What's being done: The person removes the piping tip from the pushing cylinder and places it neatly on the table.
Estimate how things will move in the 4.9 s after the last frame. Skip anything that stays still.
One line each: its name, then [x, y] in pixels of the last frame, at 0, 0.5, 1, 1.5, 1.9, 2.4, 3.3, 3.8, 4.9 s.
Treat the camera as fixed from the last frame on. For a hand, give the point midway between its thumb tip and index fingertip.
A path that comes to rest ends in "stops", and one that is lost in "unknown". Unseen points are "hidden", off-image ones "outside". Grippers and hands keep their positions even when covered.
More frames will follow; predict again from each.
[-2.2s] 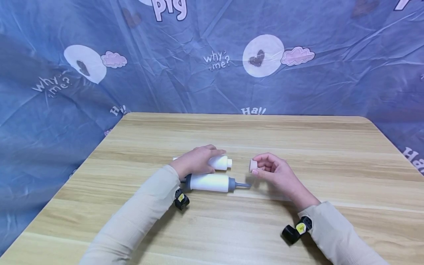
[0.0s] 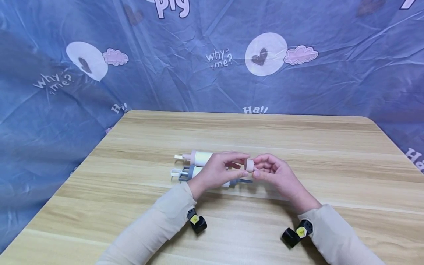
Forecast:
pink piping tip: hidden [254, 169] [256, 168] [256, 167] [254, 167] [241, 169] stops
right hand: [259, 170] [265, 172] [268, 170] [268, 168] [265, 169] [262, 172] [260, 175] [260, 169] [254, 170]

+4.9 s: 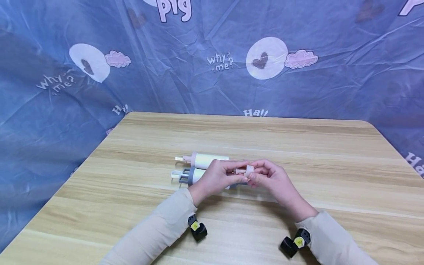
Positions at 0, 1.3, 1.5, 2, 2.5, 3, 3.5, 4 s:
pink coupler ring: [250, 171] [280, 165] [285, 167] [299, 165] [304, 166] [302, 170] stops
pink piping tip: [240, 172] [262, 166] [270, 166] [275, 167] [277, 167] [283, 170] stops
left hand: [254, 172] [273, 168] [280, 168] [286, 170] [288, 171] [292, 174] stops
right hand: [254, 173] [286, 164] [291, 164] [303, 163] [308, 164] [306, 168] stops

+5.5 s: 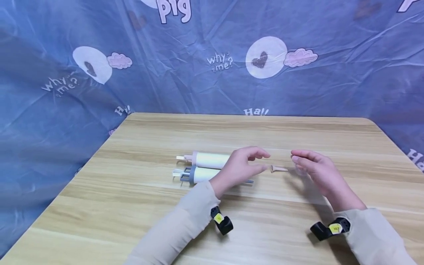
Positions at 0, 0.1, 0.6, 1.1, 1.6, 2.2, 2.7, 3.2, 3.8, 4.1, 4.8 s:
white and blue piping cylinder: [206, 175] [206, 175] [206, 175] [206, 175] [211, 176] [210, 180] [212, 181] [218, 180] [223, 180] stops
blue-gray coupler ring: [234, 180] [234, 180] [234, 180] [234, 180] [233, 180] [234, 185] [235, 184] [242, 183] [248, 181] stops
blue-gray piping tip: [248, 182] [248, 182] [248, 182] [248, 182] [243, 181] [244, 185] [245, 183] [252, 182] [252, 179] [254, 180] [259, 181]
left hand: [274, 162] [268, 162] [238, 167] [221, 173] [221, 179] [224, 186] [225, 186] [231, 185] [237, 185] stops
right hand: [299, 157] [296, 158] [286, 162] [285, 164] [286, 165] [284, 166] [280, 169] [271, 171] [257, 178] [253, 181] [250, 186]

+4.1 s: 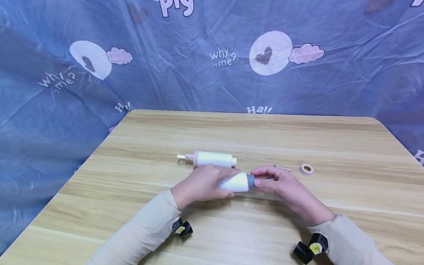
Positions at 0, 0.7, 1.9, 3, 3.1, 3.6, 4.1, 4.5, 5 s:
white and blue piping cylinder: [229, 183] [231, 184] [227, 192] [229, 185] [229, 185] [226, 188] [226, 185] stops
right hand: [258, 181] [255, 187] [252, 193] [254, 182] [255, 180] [254, 181] [254, 185] stops

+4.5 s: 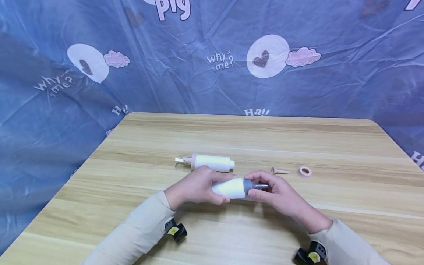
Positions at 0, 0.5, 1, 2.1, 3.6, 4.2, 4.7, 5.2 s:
white and blue piping cylinder: [225, 190] [225, 190] [226, 191] [228, 191] [223, 201] [223, 196] [213, 196] [211, 198]
left hand: [237, 192] [237, 193] [238, 192] [238, 193] [236, 195] [232, 192] [223, 192] [221, 195]

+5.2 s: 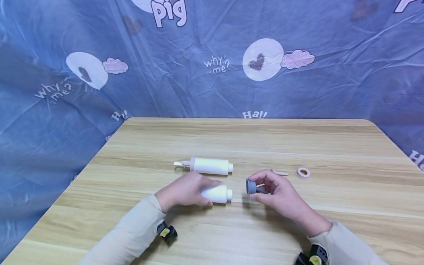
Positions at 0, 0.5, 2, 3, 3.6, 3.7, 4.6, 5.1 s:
white and blue piping cylinder: [209, 194] [210, 194] [201, 186] stops
blue-gray coupler ring: [251, 186] [251, 186] [249, 189] [246, 188] [246, 187] [246, 187] [239, 184] [235, 184]
blue-gray piping tip: [262, 190] [262, 191] [259, 193] hidden hidden hidden [248, 188] [246, 186]
left hand: [220, 196] [220, 198] [225, 193] [245, 189] [249, 189] [250, 189] [243, 186] [238, 185]

